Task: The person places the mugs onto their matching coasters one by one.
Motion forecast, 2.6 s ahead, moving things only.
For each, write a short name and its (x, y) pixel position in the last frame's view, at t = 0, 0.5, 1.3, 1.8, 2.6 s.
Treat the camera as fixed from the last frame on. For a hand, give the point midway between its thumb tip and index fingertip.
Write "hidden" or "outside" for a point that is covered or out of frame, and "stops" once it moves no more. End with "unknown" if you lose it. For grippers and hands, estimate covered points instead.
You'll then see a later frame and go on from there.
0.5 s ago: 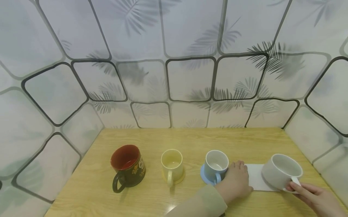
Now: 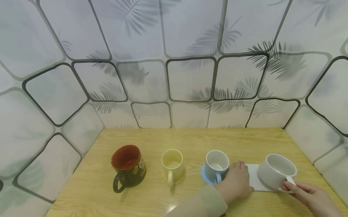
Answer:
large white mug: (277, 172) (272, 171) (266, 170) stops
right hand: (281, 184) (276, 182) (269, 181) stops

